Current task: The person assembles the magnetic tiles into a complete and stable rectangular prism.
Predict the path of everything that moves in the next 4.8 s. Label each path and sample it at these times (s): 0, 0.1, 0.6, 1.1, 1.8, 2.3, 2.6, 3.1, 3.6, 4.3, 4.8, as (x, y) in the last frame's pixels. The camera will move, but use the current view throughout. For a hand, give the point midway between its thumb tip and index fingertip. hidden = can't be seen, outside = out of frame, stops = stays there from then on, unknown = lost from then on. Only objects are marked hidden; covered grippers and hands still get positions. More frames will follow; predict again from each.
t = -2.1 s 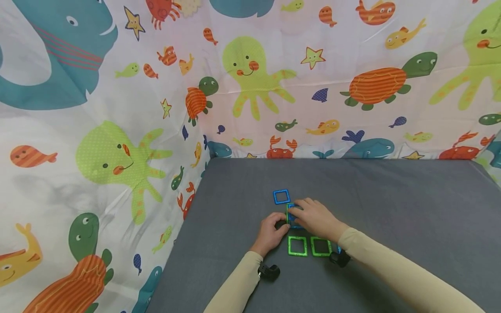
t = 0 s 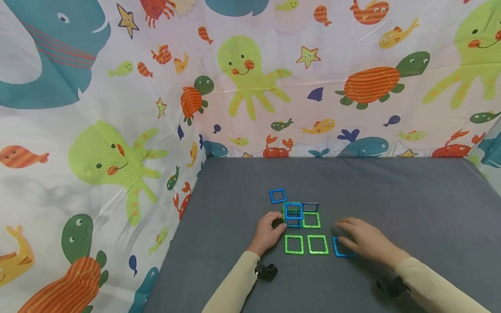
blue square magnetic tile: (344, 247) (344, 247) (343, 248) (342, 245) (335, 242) (341, 229) (343, 229) (347, 228) (339, 222) (332, 216) (326, 215)
right hand: (336, 231) (336, 234) (336, 246) (335, 246) (332, 240) (338, 224) (341, 221) (343, 218) (341, 211) (333, 205) (327, 205)

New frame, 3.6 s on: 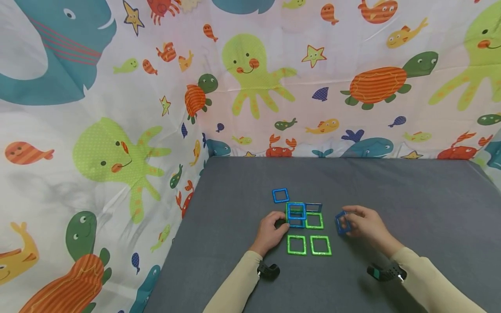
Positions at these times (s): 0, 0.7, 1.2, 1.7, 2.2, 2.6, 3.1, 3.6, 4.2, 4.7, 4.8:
blue square magnetic tile: (343, 223) (336, 217) (330, 216) (326, 216) stops
left hand: (290, 220) (290, 220) (290, 220) (289, 220) (289, 220) (289, 220) (290, 220) (289, 220) (285, 215) (288, 200) (289, 199)
right hand: (344, 212) (336, 205) (330, 205) (328, 207) (325, 205) (324, 206) (324, 205) (324, 201) (338, 213) (337, 218) (336, 218)

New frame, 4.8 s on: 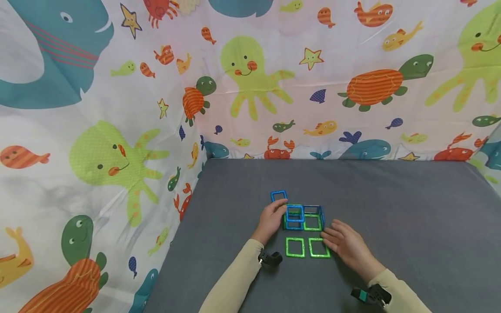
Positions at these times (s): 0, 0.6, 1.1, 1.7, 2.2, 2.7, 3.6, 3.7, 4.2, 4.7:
blue and green magnetic tile assembly: (304, 217) (304, 219) (308, 213) (313, 213) (313, 214) (313, 219) stops
blue square magnetic tile: (294, 213) (294, 217) (303, 213) (313, 216) (313, 217) (314, 222) stops
blue square magnetic tile: (323, 218) (320, 214) (319, 202) (314, 197) (314, 198) (313, 201) stops
green square magnetic tile: (319, 248) (319, 248) (319, 248) (319, 248) (319, 248) (317, 247) (315, 263) (316, 264) (321, 265) (340, 258)
green square magnetic tile: (295, 247) (295, 247) (295, 247) (297, 248) (299, 248) (297, 249) (295, 260) stops
left hand: (288, 202) (286, 208) (294, 210) (304, 222) (305, 226) (304, 231) (300, 238) (299, 240) (298, 239) (300, 229)
right hand: (335, 220) (335, 216) (333, 202) (331, 202) (328, 231) (318, 253) (316, 273) (316, 273) (318, 272) (336, 262)

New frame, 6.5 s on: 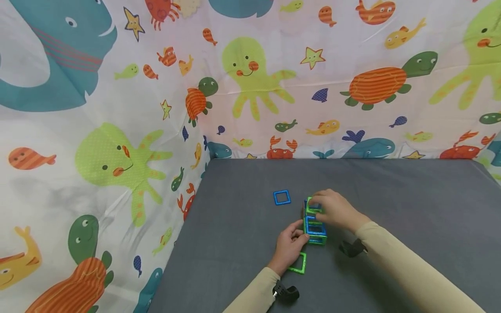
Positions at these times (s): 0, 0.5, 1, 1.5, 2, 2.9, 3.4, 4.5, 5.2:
right hand: (314, 209) (312, 209) (310, 209) (310, 209) (326, 202) (317, 211) (317, 212) (317, 212) (323, 204)

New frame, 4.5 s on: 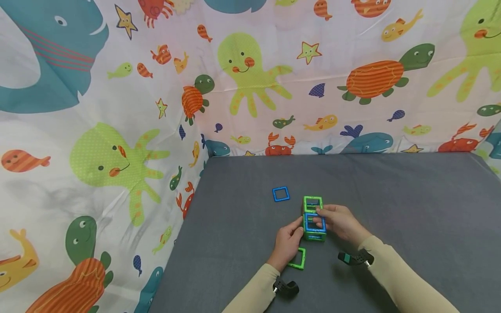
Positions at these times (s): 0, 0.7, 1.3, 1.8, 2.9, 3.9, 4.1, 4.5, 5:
right hand: (316, 208) (322, 200) (318, 194) (316, 195) (321, 192) (317, 200) stops

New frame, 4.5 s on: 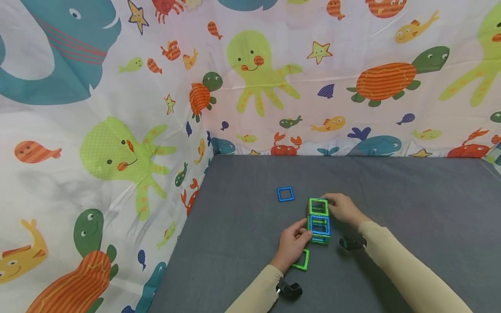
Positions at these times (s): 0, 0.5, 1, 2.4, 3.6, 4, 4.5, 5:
blue square magnetic tile: (285, 194) (285, 194) (285, 194) (281, 192) (279, 202) (278, 204) (276, 202) (277, 197)
left hand: (310, 223) (310, 223) (310, 223) (313, 234) stops
right hand: (322, 201) (323, 201) (328, 193) (277, 189) (279, 201) (278, 201) (277, 201) (280, 193)

